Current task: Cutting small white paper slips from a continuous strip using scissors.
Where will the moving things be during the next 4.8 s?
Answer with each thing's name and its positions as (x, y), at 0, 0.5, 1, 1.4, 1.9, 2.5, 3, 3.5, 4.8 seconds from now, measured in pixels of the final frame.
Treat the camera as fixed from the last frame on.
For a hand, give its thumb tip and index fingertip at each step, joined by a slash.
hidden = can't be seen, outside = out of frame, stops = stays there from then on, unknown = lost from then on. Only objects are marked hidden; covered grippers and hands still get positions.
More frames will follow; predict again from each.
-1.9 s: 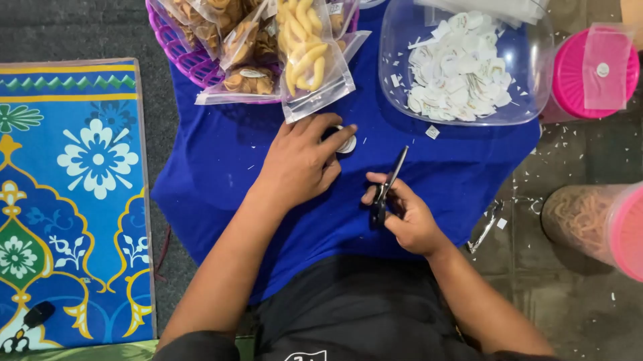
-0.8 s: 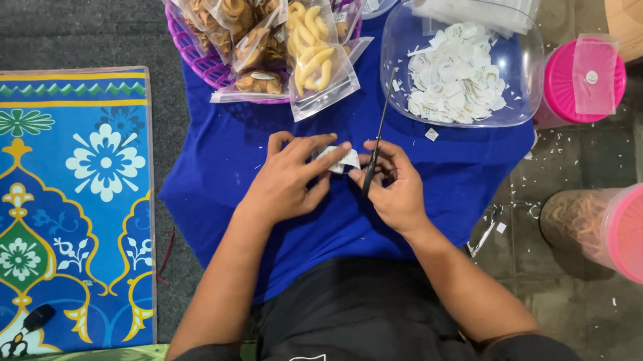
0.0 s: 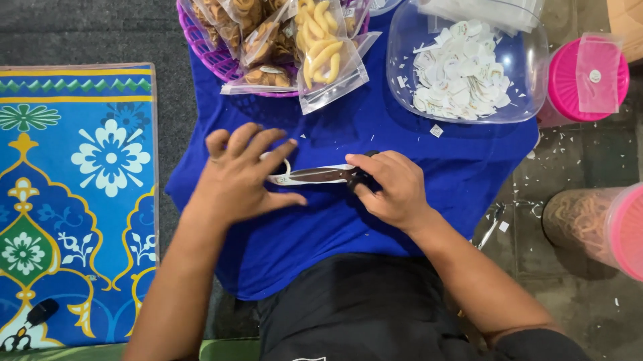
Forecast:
black-handled scissors: (344, 174) (359, 186) (385, 148) (402, 144) (369, 206) (359, 198) (359, 196) (360, 195) (356, 204)
roll of white paper label strip: (291, 174) (334, 176) (328, 175) (330, 175) (327, 152) (325, 154) (326, 155) (328, 155) (313, 146)
left hand: (308, 194)/(294, 143) (340, 185)/(344, 174) (342, 184)/(343, 170) (345, 180)/(342, 170) (339, 152)/(341, 141) (336, 154)/(337, 143) (336, 155)/(338, 144) (340, 157)/(343, 141) (321, 148)/(323, 136)
right hand: (349, 172)/(348, 156) (360, 181)/(361, 163) (354, 178)/(370, 146) (365, 178)/(382, 148) (363, 247)/(352, 206) (349, 229)/(344, 202) (349, 225)/(346, 203) (349, 223)/(348, 203) (349, 232)/(347, 211)

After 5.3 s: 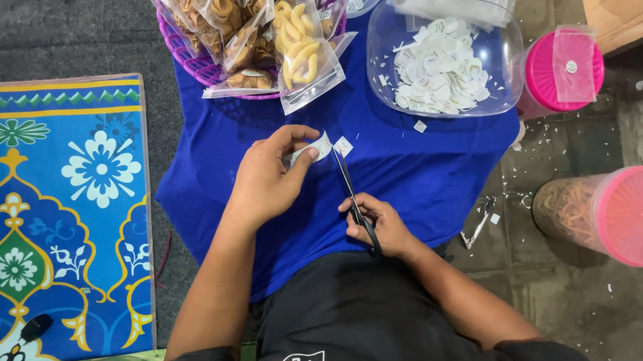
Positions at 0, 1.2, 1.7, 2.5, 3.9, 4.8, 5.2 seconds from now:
left hand: (309, 154)/(316, 139) (320, 159)/(327, 145) (321, 160)/(328, 146) (310, 160)/(326, 127) (309, 151)/(309, 154) stops
right hand: (345, 231)/(341, 208) (349, 240)/(341, 217) (350, 239)/(342, 216) (345, 221)/(348, 196) (349, 239)/(343, 212) stops

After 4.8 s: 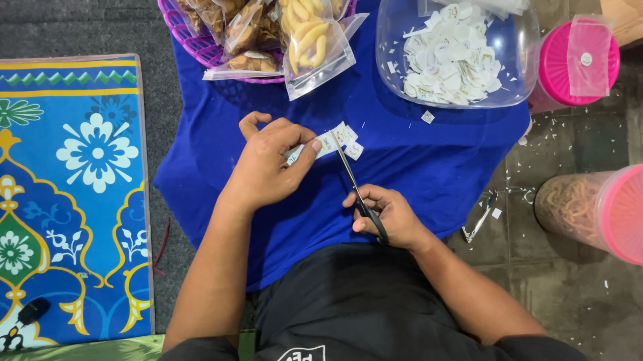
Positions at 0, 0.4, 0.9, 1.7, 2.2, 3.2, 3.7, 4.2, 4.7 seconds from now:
black-handled scissors: (357, 191) (358, 191) (351, 195) (351, 191) (350, 189) (354, 186) (359, 188) (346, 197) (344, 187)
roll of white paper label strip: (311, 147) (313, 147) (308, 133) (317, 135) (318, 143) (316, 145) (299, 154) (303, 142) (302, 145)
left hand: (316, 143)/(313, 151) (316, 142)/(315, 148) (301, 139)/(307, 132) (309, 139)/(320, 121) (313, 142)/(326, 125) (309, 144)/(327, 113) (305, 159)/(302, 140) (302, 139)/(301, 143) (306, 141)/(305, 148)
right hand: (352, 226)/(349, 202) (351, 223)/(348, 200) (349, 233)/(344, 206) (347, 230)/(341, 203) (345, 226)/(340, 202) (349, 218)/(346, 198) (354, 219)/(352, 200) (345, 237)/(338, 210) (341, 226)/(335, 201)

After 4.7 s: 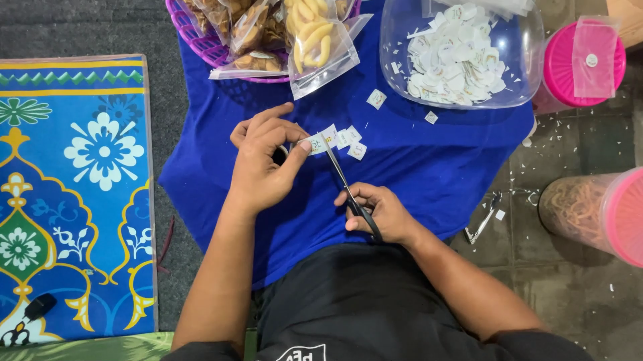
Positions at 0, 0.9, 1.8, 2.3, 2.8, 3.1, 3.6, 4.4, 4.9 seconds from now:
roll of white paper label strip: (305, 146) (306, 146) (308, 145) (307, 145) (305, 129) (303, 130) (299, 128) (300, 126) (303, 135)
left hand: (309, 143)/(308, 150) (311, 142)/(309, 150) (312, 138)/(311, 148) (304, 128)/(317, 131) (309, 131)/(311, 117) (308, 132)/(310, 119) (303, 128)/(302, 116) (304, 128)/(300, 117) (311, 135)/(309, 124)

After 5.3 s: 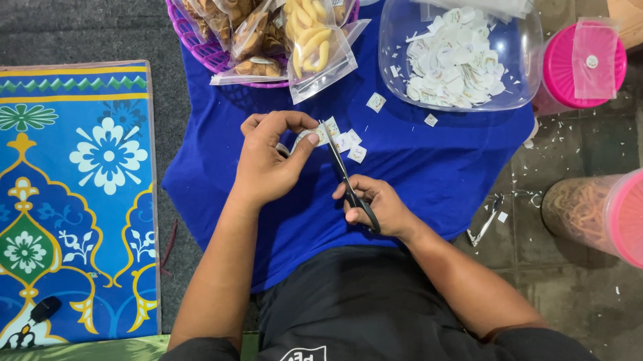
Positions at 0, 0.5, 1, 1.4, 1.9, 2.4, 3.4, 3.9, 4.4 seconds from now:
black-handled scissors: (346, 180) (347, 180) (372, 146) (385, 142) (402, 137) (426, 127) (462, 121) (439, 160) (457, 192)
roll of white paper label strip: (303, 137) (303, 140) (314, 161) (297, 163) (300, 162) (291, 158) (302, 127) (304, 151) (279, 161)
left hand: (314, 137)/(314, 127) (313, 139)/(315, 129) (328, 165)/(336, 136) (273, 157)/(281, 141) (277, 186)/(279, 137) (286, 163)/(274, 142) (264, 149)/(267, 124) (302, 174)/(304, 164) (352, 186)/(362, 163)
right hand: (345, 216)/(337, 194) (343, 211)/(340, 191) (338, 169)/(357, 148) (354, 161)/(369, 146) (364, 157)/(380, 140) (383, 142)/(402, 125) (420, 128)/(441, 113) (410, 174)/(415, 156) (400, 201)/(426, 186)

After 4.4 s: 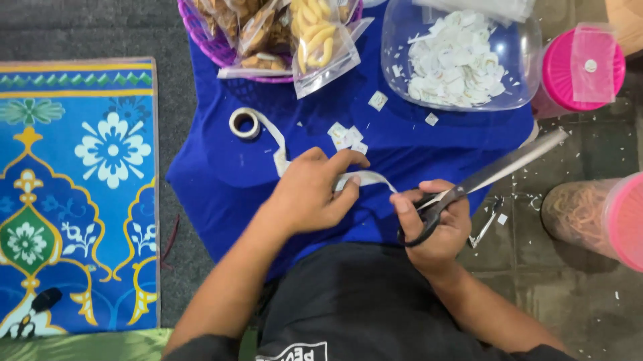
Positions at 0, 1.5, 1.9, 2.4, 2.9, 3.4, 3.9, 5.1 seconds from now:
black-handled scissors: (457, 193) (412, 186) (454, 187) (458, 216) (432, 189) (400, 187) (404, 173) (364, 199)
roll of white paper label strip: (282, 158) (301, 143) (297, 138) (304, 126) (312, 130) (315, 137) (311, 138) (307, 147)
left hand: (354, 184)/(364, 162) (348, 187)/(373, 186) (363, 193)/(377, 188) (379, 182)/(386, 177) (332, 156)/(319, 159) (363, 214)/(365, 205) (358, 187)/(364, 175) (339, 170)/(339, 172)
right hand: (400, 200)/(426, 187) (405, 201)/(393, 185) (417, 195)/(431, 174) (395, 218)/(431, 202) (384, 201)/(408, 183) (374, 203)/(379, 192) (387, 190)/(382, 175) (369, 242)/(349, 214)

